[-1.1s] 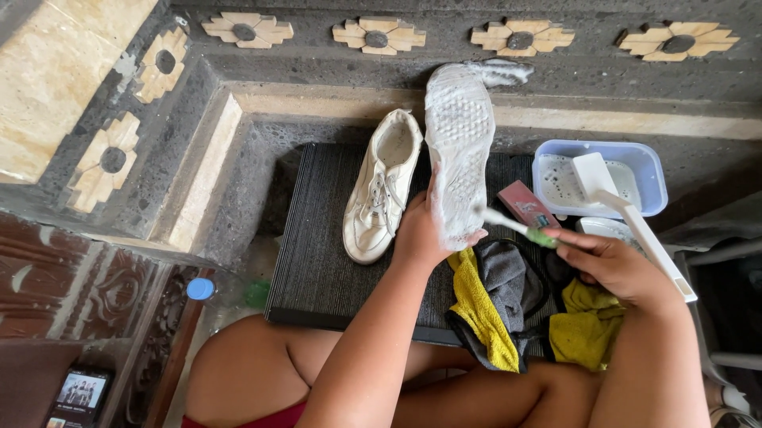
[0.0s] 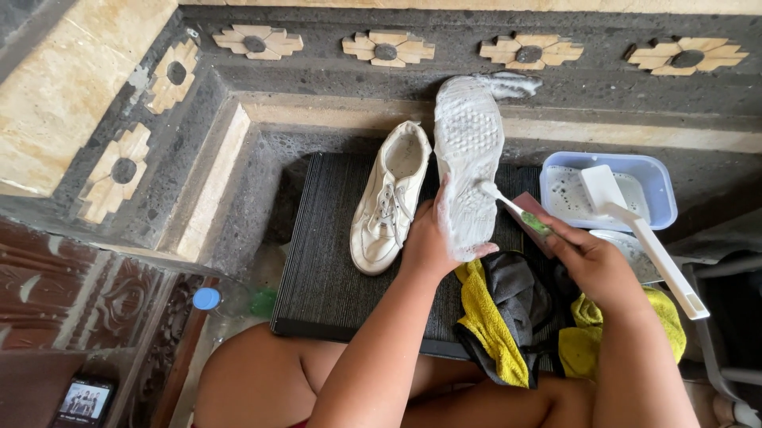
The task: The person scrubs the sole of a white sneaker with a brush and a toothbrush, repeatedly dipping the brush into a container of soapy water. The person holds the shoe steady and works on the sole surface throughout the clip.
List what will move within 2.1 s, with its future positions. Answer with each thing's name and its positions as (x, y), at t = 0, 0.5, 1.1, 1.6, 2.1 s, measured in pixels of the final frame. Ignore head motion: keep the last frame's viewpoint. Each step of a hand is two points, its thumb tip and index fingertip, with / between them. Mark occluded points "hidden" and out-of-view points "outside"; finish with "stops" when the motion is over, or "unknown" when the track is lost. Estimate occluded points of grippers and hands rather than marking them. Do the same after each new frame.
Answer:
green and white toothbrush: (522, 213) (509, 229) (525, 185) (516, 195) (489, 199)
left hand: (493, 252)/(444, 174) (495, 247)/(444, 174) (490, 246)/(455, 182) (498, 245)/(454, 179) (496, 243)/(463, 191)
right hand: (551, 240)/(540, 216) (532, 246)/(522, 226) (544, 226)/(542, 202) (533, 220)/(526, 205) (512, 223)/(503, 210)

